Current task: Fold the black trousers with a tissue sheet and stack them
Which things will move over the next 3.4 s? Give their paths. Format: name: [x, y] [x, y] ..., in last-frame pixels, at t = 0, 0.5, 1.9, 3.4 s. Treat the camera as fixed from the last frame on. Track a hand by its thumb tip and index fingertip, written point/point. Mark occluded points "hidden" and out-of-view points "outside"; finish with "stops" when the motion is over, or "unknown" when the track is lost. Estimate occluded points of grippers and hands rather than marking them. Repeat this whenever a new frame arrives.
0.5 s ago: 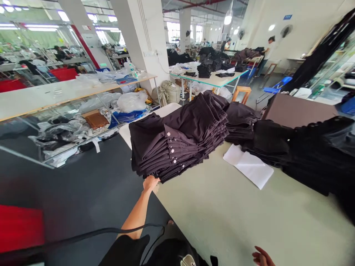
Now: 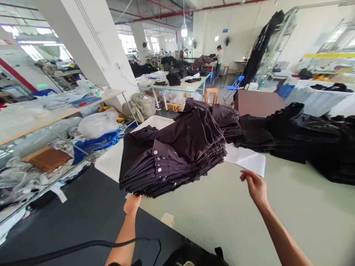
black cargo trousers: [175, 137] [177, 139] [175, 147] [296, 224]
right hand: [246, 175]/[240, 173] [205, 116]/[205, 117] [200, 122]/[207, 128] unknown

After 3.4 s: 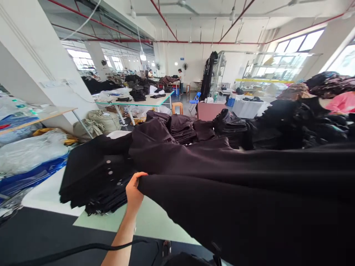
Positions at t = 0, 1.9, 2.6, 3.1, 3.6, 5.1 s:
black cargo trousers: [227, 188] [241, 212] [255, 216] [254, 220] [256, 224] [259, 221]
left hand: [146, 182]/[147, 177] [218, 238]/[220, 229] [219, 220]/[220, 215] [218, 186]/[214, 184] [209, 184]/[207, 182] [192, 178]/[189, 172]

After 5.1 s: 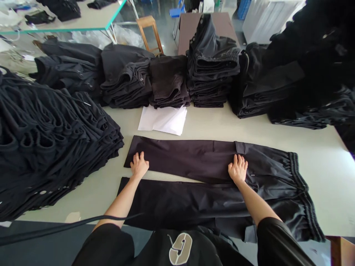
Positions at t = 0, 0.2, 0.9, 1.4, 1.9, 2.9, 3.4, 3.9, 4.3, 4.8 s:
black cargo trousers: [222, 188] [220, 189] [203, 188] [210, 183] [215, 187] [226, 194] [237, 202] [231, 179] [218, 172] [227, 189]
left hand: [144, 160]/[142, 152] [134, 167]/[129, 159] [176, 180]/[177, 170] [216, 216]/[223, 206] [223, 231]/[227, 222] [198, 226]/[203, 217] [172, 227]/[174, 223] [185, 157]/[188, 153] [194, 146]/[193, 145] [199, 168]/[198, 166]
right hand: [231, 164]/[235, 155] [232, 162]/[236, 154] [281, 186]/[274, 181] [302, 188]/[299, 190] [314, 205]/[311, 202] [347, 243]/[330, 224] outside [326, 188]/[317, 187] [297, 180]/[312, 182] [310, 181]/[325, 180]

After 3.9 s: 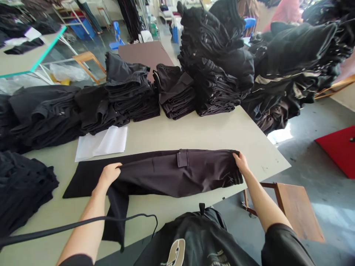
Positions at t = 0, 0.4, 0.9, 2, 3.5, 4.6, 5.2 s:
black cargo trousers: [164, 174] [161, 173] [172, 185] [191, 185] [176, 187] [172, 194] [172, 192]
left hand: [117, 171]/[124, 166] [138, 158]/[140, 157] [145, 176]/[146, 175] [138, 233]/[138, 227] [83, 219]/[78, 221] [70, 233]/[66, 234] [71, 222]/[73, 220]
right hand: [233, 153]/[232, 154] [222, 154]/[232, 151] [230, 151]/[239, 147] [182, 179]/[180, 170] [163, 171]/[164, 170] [193, 203]/[190, 191] [172, 170]/[172, 168]

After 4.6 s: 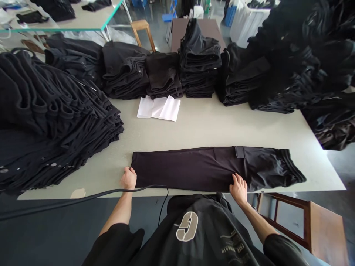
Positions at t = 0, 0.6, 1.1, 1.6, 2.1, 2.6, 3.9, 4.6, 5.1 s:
black cargo trousers: [214, 169] [214, 168] [213, 167] [200, 167] [200, 167] [209, 167] [213, 168] stops
left hand: [132, 169]/[128, 168] [133, 161]/[132, 161] [135, 161]/[130, 163] [157, 157]/[155, 154] [190, 170]/[191, 170] [190, 169]/[192, 170] [190, 172]/[193, 171] [148, 122]/[149, 123] [156, 111]/[155, 112]
right hand: [233, 183]/[232, 172] [218, 149]/[217, 148] [217, 146]/[217, 144] [231, 168]/[230, 160] [260, 166]/[262, 159] [277, 158]/[283, 155] [280, 159]/[285, 157] [186, 155]/[193, 166] [187, 155]/[193, 163]

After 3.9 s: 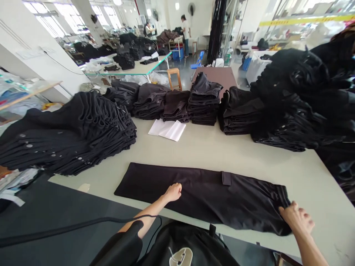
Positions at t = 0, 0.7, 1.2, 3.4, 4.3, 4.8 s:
white tissue sheet: [168, 129] [168, 129] [167, 128] [152, 150] [170, 195] [175, 193]
left hand: [178, 192]/[181, 192] [154, 139]/[154, 139] [163, 130]/[163, 131] [159, 151]/[158, 154] [172, 205]/[176, 204] [163, 207]/[169, 204]
right hand: [281, 202]/[290, 202] [179, 174]/[183, 187] [180, 174]/[183, 184] [181, 176]/[181, 185] [184, 178]/[184, 181] [194, 179]/[194, 182]

